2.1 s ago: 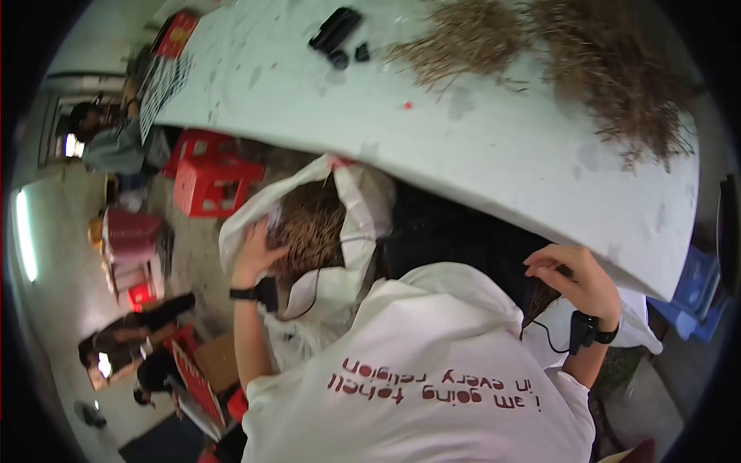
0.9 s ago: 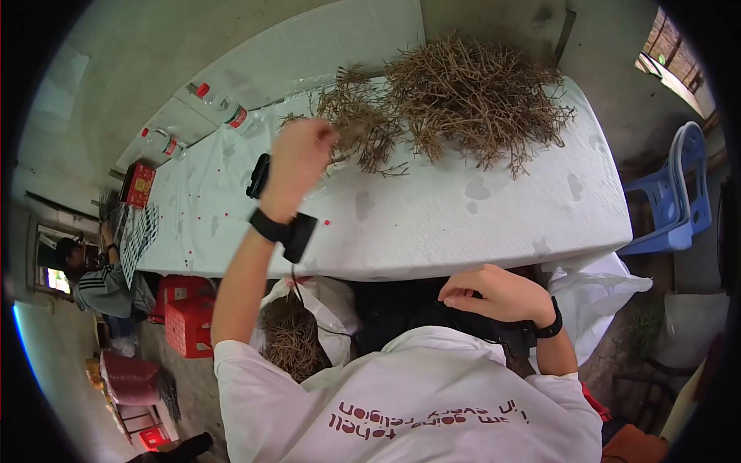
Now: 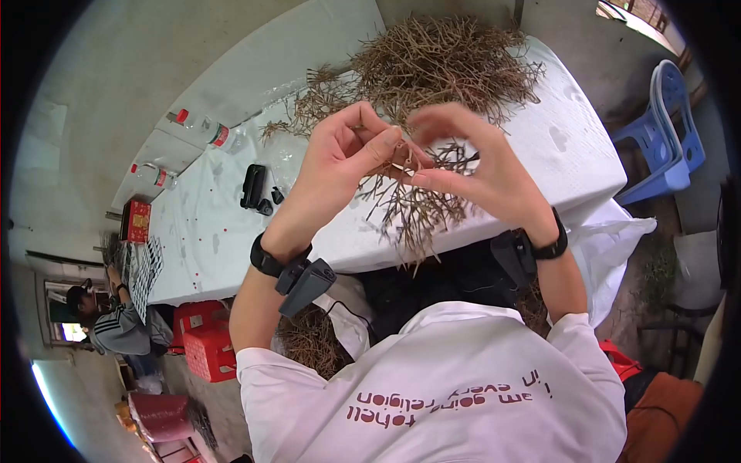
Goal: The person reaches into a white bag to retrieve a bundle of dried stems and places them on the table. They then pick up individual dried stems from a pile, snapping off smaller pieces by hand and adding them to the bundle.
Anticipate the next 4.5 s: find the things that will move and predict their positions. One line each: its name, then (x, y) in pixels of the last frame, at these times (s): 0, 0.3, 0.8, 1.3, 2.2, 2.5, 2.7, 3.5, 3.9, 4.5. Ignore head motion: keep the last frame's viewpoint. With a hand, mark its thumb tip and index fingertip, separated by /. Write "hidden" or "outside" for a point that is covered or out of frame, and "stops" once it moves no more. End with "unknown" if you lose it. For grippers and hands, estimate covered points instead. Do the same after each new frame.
branching dried stem sprig: (417, 197) (439, 228) (433, 247) (438, 255) (464, 242) (469, 234) (466, 229) (470, 257) (491, 239) (488, 206)
bundle of short snapped stems: hidden (358, 198) (376, 215) (394, 221) (406, 221) (404, 215) (402, 205) (420, 248) (418, 223) (414, 181)
left hand: (391, 130)/(384, 146) (370, 159)/(371, 167) (407, 227)/(408, 221) (416, 241)/(415, 231) (416, 234)/(418, 238) (410, 212)/(414, 217) (411, 211)/(415, 212) (412, 253)/(411, 253) (381, 250)/(375, 254) (435, 200)/(408, 189)
right hand: (434, 148)/(434, 108) (427, 200)/(426, 194) (427, 219)/(431, 216) (426, 237)/(438, 230) (426, 232)/(441, 234) (424, 227)/(441, 229) (418, 205)/(435, 210) (445, 250)/(454, 251) (473, 234)/(488, 231) (442, 167)/(454, 194)

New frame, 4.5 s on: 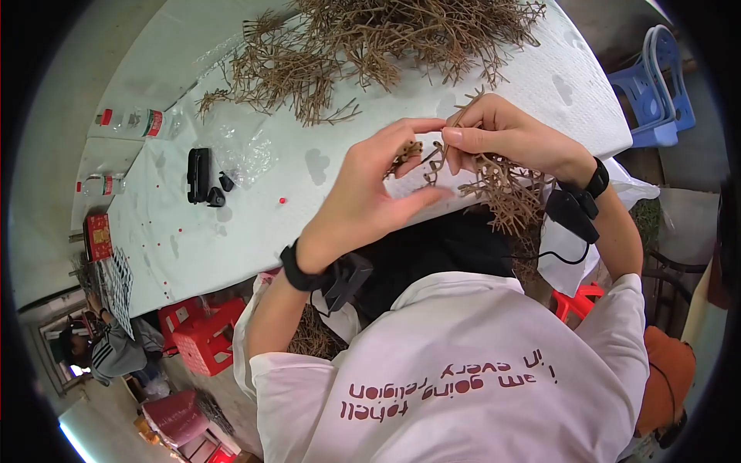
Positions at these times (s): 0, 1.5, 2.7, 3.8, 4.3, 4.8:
branching dried stem sprig: (500, 183) (514, 164) (494, 191) (493, 203) (516, 170) (503, 178)
bundle of short snapped stems: (403, 157) (349, 182) (386, 152) (386, 173) (309, 195) (407, 155)
left hand: (434, 181)/(396, 171) (390, 198)/(370, 193) (421, 152)/(392, 155) (414, 187)/(399, 175) (348, 207)/(332, 188) (450, 169)/(412, 172)
right hand: (444, 136)/(458, 170) (476, 92)/(481, 127) (461, 172)/(456, 165) (455, 189)/(456, 196) (497, 119)/(492, 130) (468, 132)/(454, 137)

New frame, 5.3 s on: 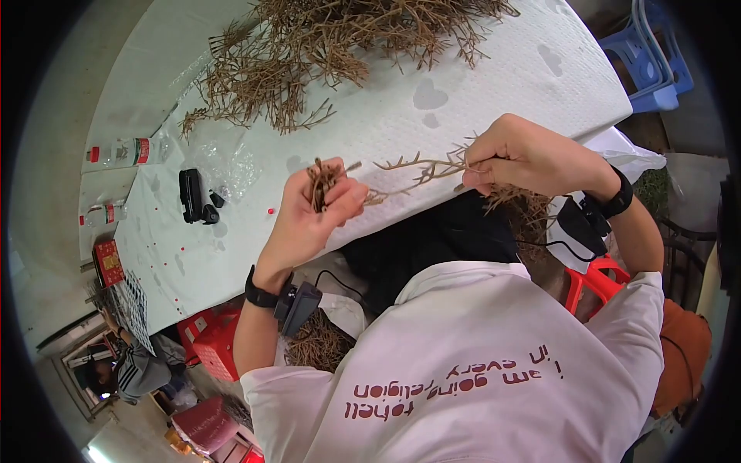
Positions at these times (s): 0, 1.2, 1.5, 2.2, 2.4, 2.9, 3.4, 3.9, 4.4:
branching dried stem sprig: (486, 176) (459, 173) (469, 151) (527, 180) (509, 180) (493, 182) (477, 229) (525, 169) (492, 163)
bundle of short snapped stems: (324, 185) (366, 145) (315, 148) (417, 149) (420, 150) (422, 173) (408, 212) (301, 193) (404, 180)
left hand: (362, 182)/(333, 199) (420, 141)/(410, 136) (327, 116)/(336, 114) (473, 192)/(466, 141) (473, 182)/(469, 156) (450, 177)/(445, 177) (434, 214)/(423, 218) (328, 194)/(323, 198) (437, 178)/(405, 174)
right hand: (473, 177)/(489, 184) (424, 118)/(428, 161) (450, 87)/(452, 125) (519, 15)/(523, 85) (477, 38)/(485, 90) (442, 158)/(449, 161) (450, 223)/(467, 220) (499, 139)/(512, 168) (431, 103)/(441, 156)

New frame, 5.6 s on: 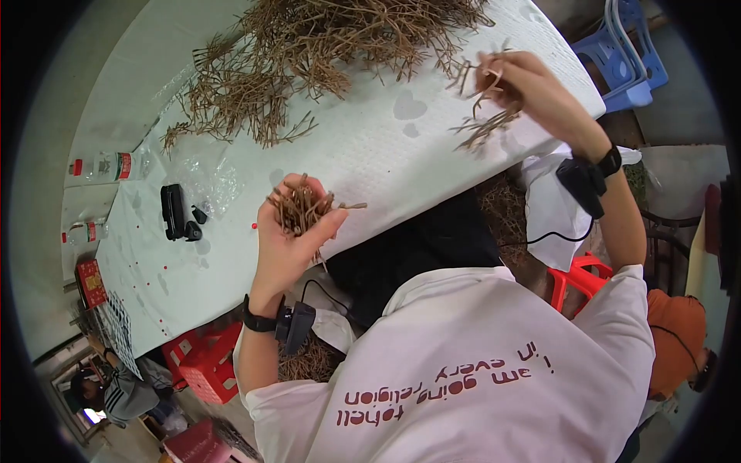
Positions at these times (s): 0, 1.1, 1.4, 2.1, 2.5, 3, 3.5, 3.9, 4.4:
branching dried stem sprig: (486, 102) (420, 139) (419, 146) (425, 227) (433, 237) (483, 198) (428, 142) (411, 147) (405, 157)
bundle of short snapped stems: (301, 211) (359, 174) (346, 180) (333, 199) (355, 219) (321, 232) (267, 188) (294, 170) (359, 170)
left hand: (339, 213)/(320, 196) (403, 174)/(381, 166) (386, 173)/(366, 164) (381, 203)/(364, 187) (393, 227)/(374, 213) (351, 229)/(340, 224) (295, 175)/(298, 165) (328, 155)/(328, 149) (394, 176)/(379, 166)
right hand: (486, 62)/(476, 81) (403, 144)/(416, 143) (424, 123)/(428, 94) (422, 224)/(433, 217) (431, 241)/(448, 232) (471, 185)/(483, 181) (416, 130)/(450, 133) (395, 134)/(430, 144) (378, 138)/(420, 155)

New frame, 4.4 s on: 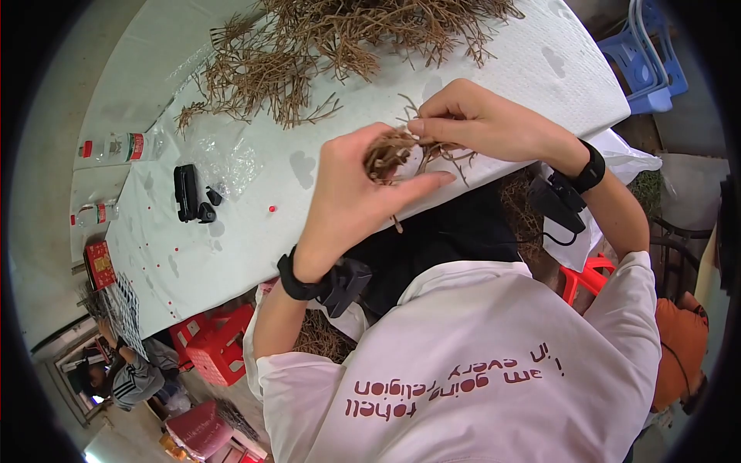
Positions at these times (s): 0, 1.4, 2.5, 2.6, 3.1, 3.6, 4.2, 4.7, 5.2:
branching dried stem sprig: (438, 145) (469, 159) (493, 94) (497, 91) (507, 98) (560, 135) hidden hidden hidden
bundle of short snapped stems: (389, 155) (292, 139) (335, 162) (339, 153) (360, 140) (324, 130) (204, 292) (252, 415) (302, 348)
left hand: (427, 163)/(410, 152) (332, 117)/(336, 118) (334, 177)/(343, 152) (335, 167)/(345, 141) (336, 152)/(356, 125) (325, 138)/(326, 119) (231, 269)/(218, 246) (266, 403)/(258, 398) (304, 340)/(278, 335)
right hand: (411, 123)/(452, 144) (470, 175)/(475, 177) (504, 46)/(473, 73) (509, 40)/(469, 63) (534, 41)/(484, 53) (604, 87)/(551, 92) (554, 206)/(548, 192) (506, 247)/(481, 236) (374, 266)/(364, 254)

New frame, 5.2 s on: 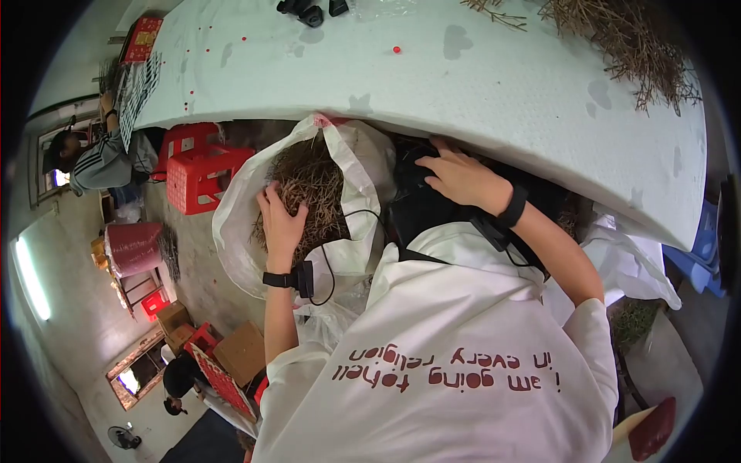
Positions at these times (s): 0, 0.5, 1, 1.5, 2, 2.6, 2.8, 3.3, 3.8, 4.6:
long branching dried stem sprig: hidden hidden hidden hidden hidden outside outside hidden hidden (674, 130)
left hand: (304, 204)/(281, 183) (298, 212)/(264, 177) (287, 199)/(274, 180) (340, 140)/(334, 121) outside outside outside unknown
right hand: (431, 178)/(427, 163) (431, 171)/(429, 158) (345, 241)/(330, 217) (530, 232)/(521, 214) (590, 228)/(584, 212) (575, 188)/(571, 178) (564, 190)/(561, 181) (569, 192)/(566, 185) unknown

